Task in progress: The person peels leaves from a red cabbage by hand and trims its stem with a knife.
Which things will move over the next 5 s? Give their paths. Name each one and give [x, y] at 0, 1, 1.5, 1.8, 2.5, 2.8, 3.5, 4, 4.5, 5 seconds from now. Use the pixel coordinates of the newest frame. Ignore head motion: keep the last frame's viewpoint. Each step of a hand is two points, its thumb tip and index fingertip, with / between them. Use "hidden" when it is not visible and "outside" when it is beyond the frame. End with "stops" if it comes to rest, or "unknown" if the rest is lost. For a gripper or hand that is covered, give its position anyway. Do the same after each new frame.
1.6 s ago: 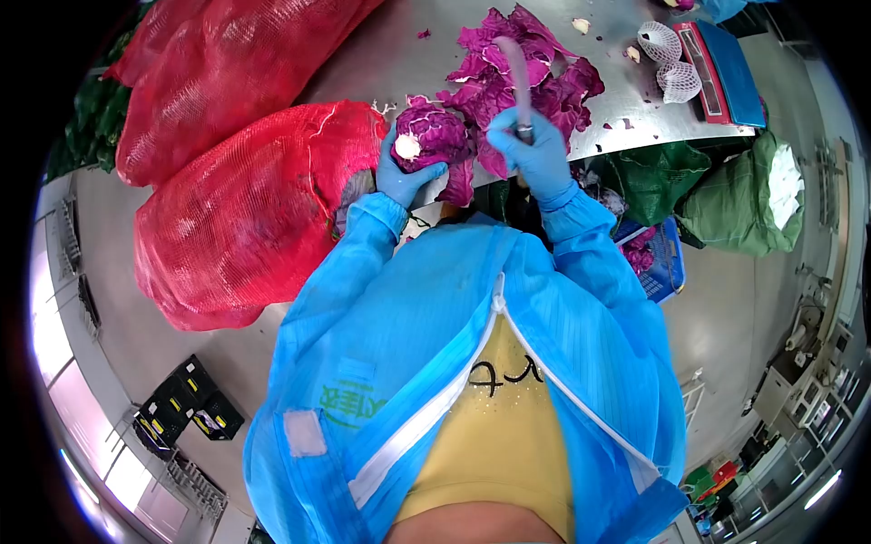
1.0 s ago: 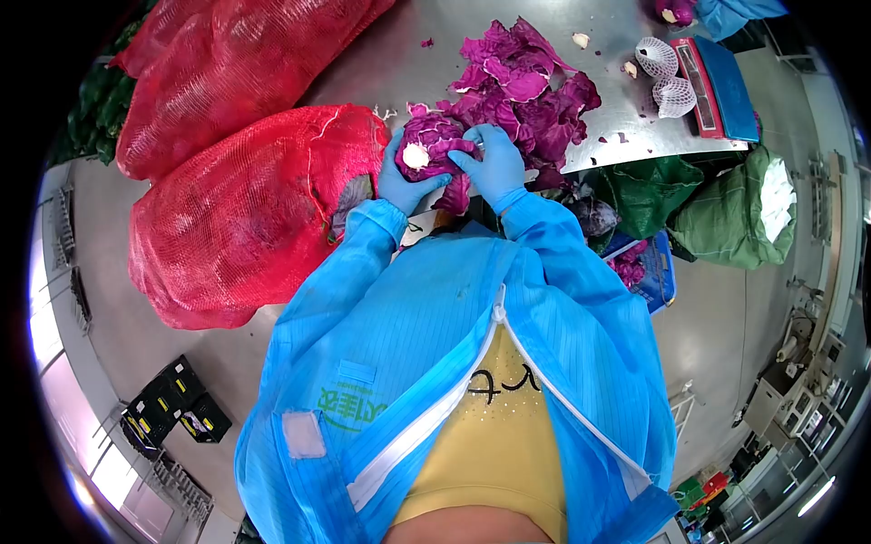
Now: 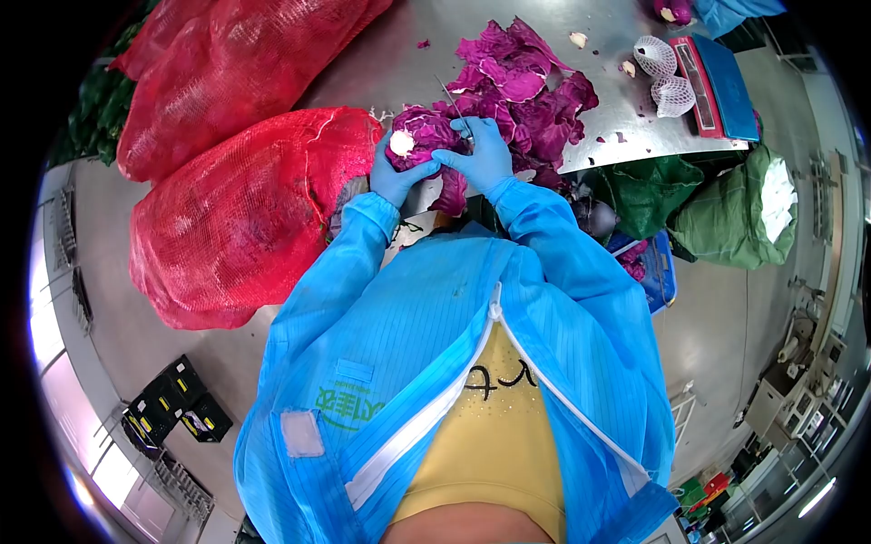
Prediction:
red cabbage head: [421, 141] [417, 140] [426, 152] [424, 154] [425, 153] stops
curved knife: [460, 116] [528, 104] [546, 90] [466, 135] [466, 126] [486, 104] [433, 165] [444, 145] [482, 120] [412, 162]
left hand: [434, 166]/[399, 132] [403, 139]/[398, 135] [421, 160]/[413, 134] [423, 160]/[410, 137] [426, 163]/[411, 137] [431, 168]/[417, 139] [445, 169]/[422, 140] [445, 165]/[419, 141] [447, 165]/[423, 139] [445, 172]/[420, 140]
right hand: [436, 154]/[459, 121] [513, 120]/[522, 120] [529, 107]/[539, 105] [452, 153]/[458, 134] [454, 153]/[460, 148] [455, 125]/[480, 95] [452, 165]/[449, 136] [455, 155]/[454, 133] [455, 130]/[469, 96] [441, 157]/[430, 141]

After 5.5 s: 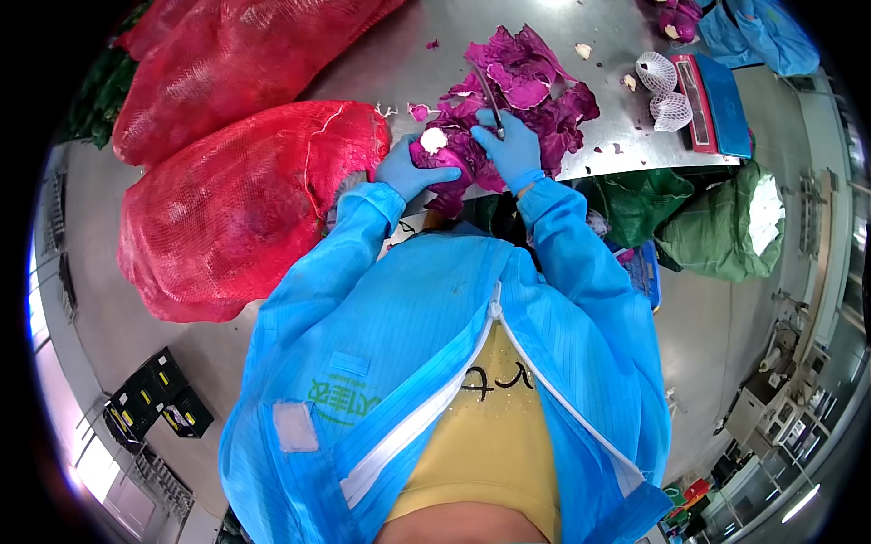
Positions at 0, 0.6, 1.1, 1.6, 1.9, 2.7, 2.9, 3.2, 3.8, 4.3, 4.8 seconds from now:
curved knife: [493, 109] [481, 118] [482, 116] [488, 150] [483, 129] [515, 131] [516, 136] [518, 139] [467, 154] [469, 166] [471, 147]
right hand: [471, 132]/[481, 114] [458, 152]/[465, 136] [462, 148]/[466, 145] [468, 172]/[476, 166] [465, 160]/[474, 143] [479, 150]/[482, 145] [479, 155]/[483, 150] [484, 159]/[491, 151] [461, 160]/[464, 145] [468, 173]/[470, 163] [448, 166]/[460, 141]

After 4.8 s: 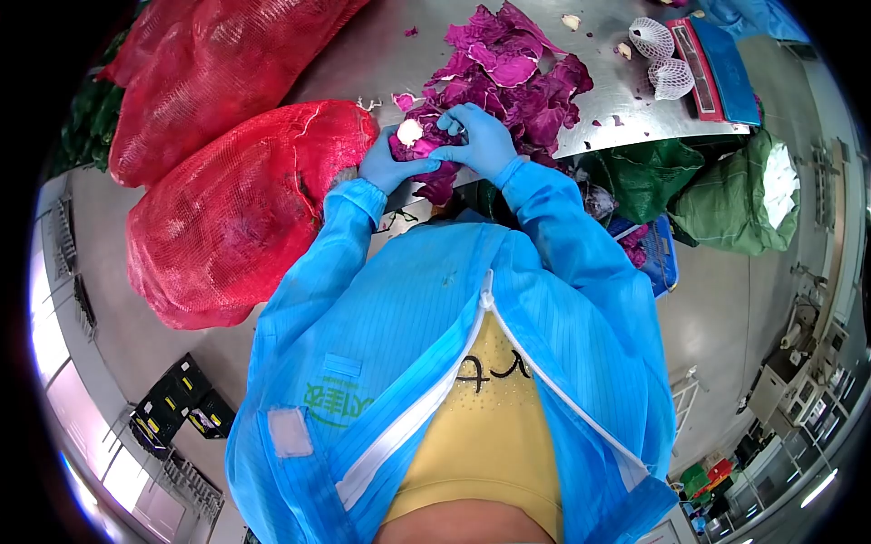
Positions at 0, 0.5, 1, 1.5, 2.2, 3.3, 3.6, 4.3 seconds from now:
curved knife: [456, 132] [419, 144] [425, 178] [476, 109] [450, 118] [433, 120] [488, 99] [456, 109]
left hand: [435, 165]/[412, 127] [437, 164]/[413, 128] [430, 152]/[417, 123] [432, 156]/[414, 126] [439, 153]/[414, 127] [435, 148]/[412, 130] [426, 138]/[415, 124] [449, 167]/[411, 129]
right hand: [433, 154]/[445, 127] [443, 146]/[449, 133] [455, 163]/[451, 156] [452, 132]/[471, 116] [455, 137]/[463, 132] [453, 129]/[457, 123] [470, 130]/[481, 128] [445, 140]/[450, 124]

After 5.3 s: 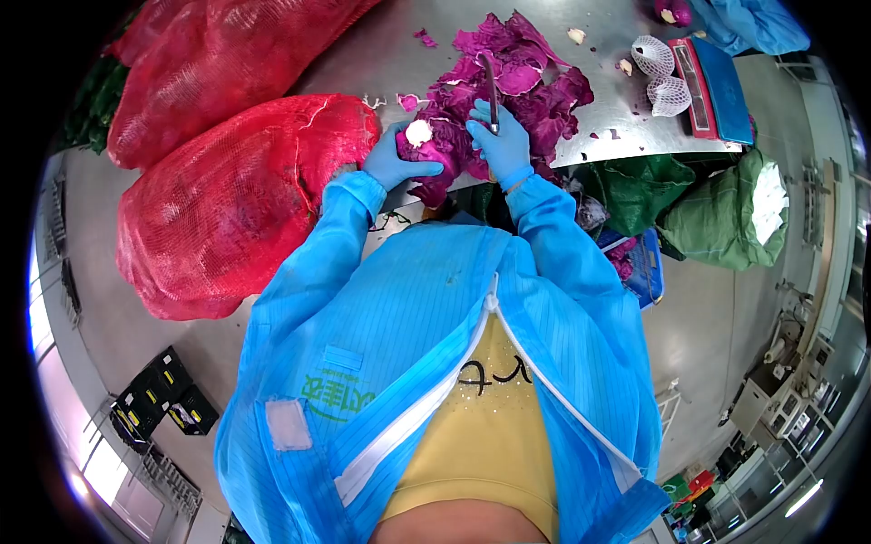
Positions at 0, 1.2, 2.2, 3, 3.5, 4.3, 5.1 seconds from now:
red cabbage head: [430, 146] [409, 151] [417, 137] [430, 139] [441, 168] [445, 172] [450, 194]
curved knife: [491, 101] [412, 129] [479, 94] [511, 99] [534, 104] [525, 97] [467, 156]
left hand: [438, 167]/[419, 126] [433, 164]/[362, 126] [434, 160]/[388, 114] [446, 167]/[404, 112] [380, 143]/[440, 140] [397, 143]/[447, 144] [426, 189]/[459, 161]
right hand: [466, 126]/[477, 107] [433, 138]/[440, 130] [460, 114]/[478, 79] [509, 127]/[523, 99] [513, 130]/[521, 98] [498, 123]/[513, 114] [498, 175]/[509, 169]

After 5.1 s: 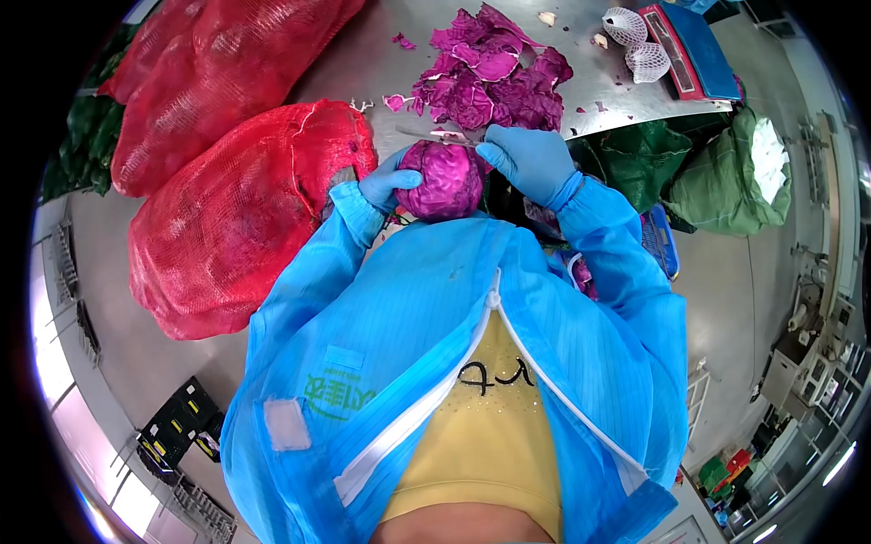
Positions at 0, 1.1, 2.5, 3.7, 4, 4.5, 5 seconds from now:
red cabbage head: [440, 178] [430, 168] [428, 143] [411, 133] [416, 132] [424, 126] [427, 124]
curved knife: [449, 137] [507, 106] [464, 90] [422, 114] [428, 116] [435, 109] [436, 105]
left hand: [414, 174]/[446, 147] [416, 189]/[428, 129] [415, 149]/[423, 121] [438, 153]/[379, 109] [439, 155]/[380, 110] [442, 152]/[389, 102] [441, 151]/[393, 101]
right hand: [481, 150]/[493, 145] [504, 117]/[508, 119] [450, 126]/[448, 99] [433, 130]/[436, 107] [441, 133]/[442, 108] [443, 126]/[445, 106] [445, 120]/[449, 104]

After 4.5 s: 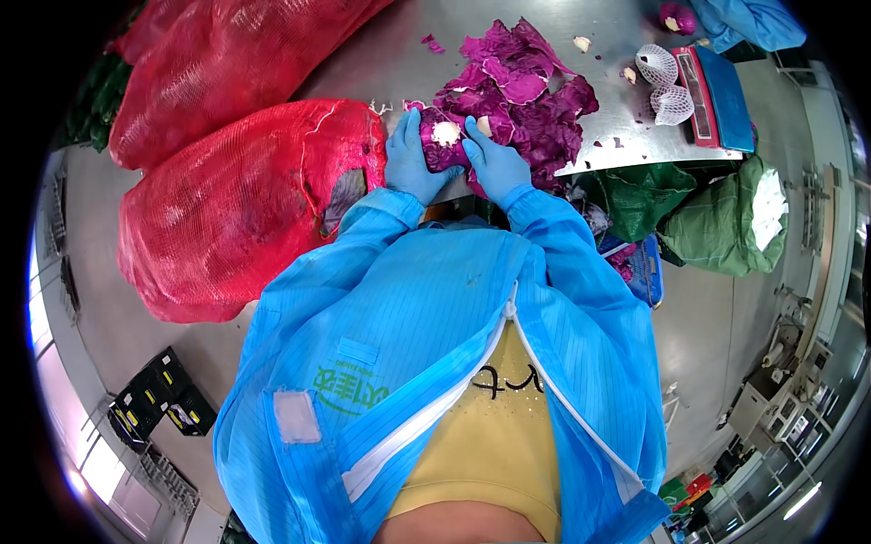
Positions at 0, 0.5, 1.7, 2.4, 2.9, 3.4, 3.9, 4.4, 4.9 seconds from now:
curved knife: [459, 125] [461, 121] [486, 114] [510, 109] [463, 131] [464, 125] [478, 116] [463, 126] [457, 129]
left hand: [459, 169]/[413, 111] [458, 168]/[417, 110] [461, 172]/[425, 114] [458, 180]/[421, 126] [457, 182]/[420, 125] [461, 179]/[428, 122] [459, 180]/[417, 128] [454, 183]/[410, 129] [452, 182]/[410, 129]
right hand: [465, 145]/[469, 123] [468, 140]/[473, 121] [490, 132]/[482, 128] [500, 125]/[517, 110] [471, 151]/[472, 136] [476, 145]/[478, 132] [486, 130]/[483, 133] [472, 144]/[472, 132] [469, 147]/[466, 138]

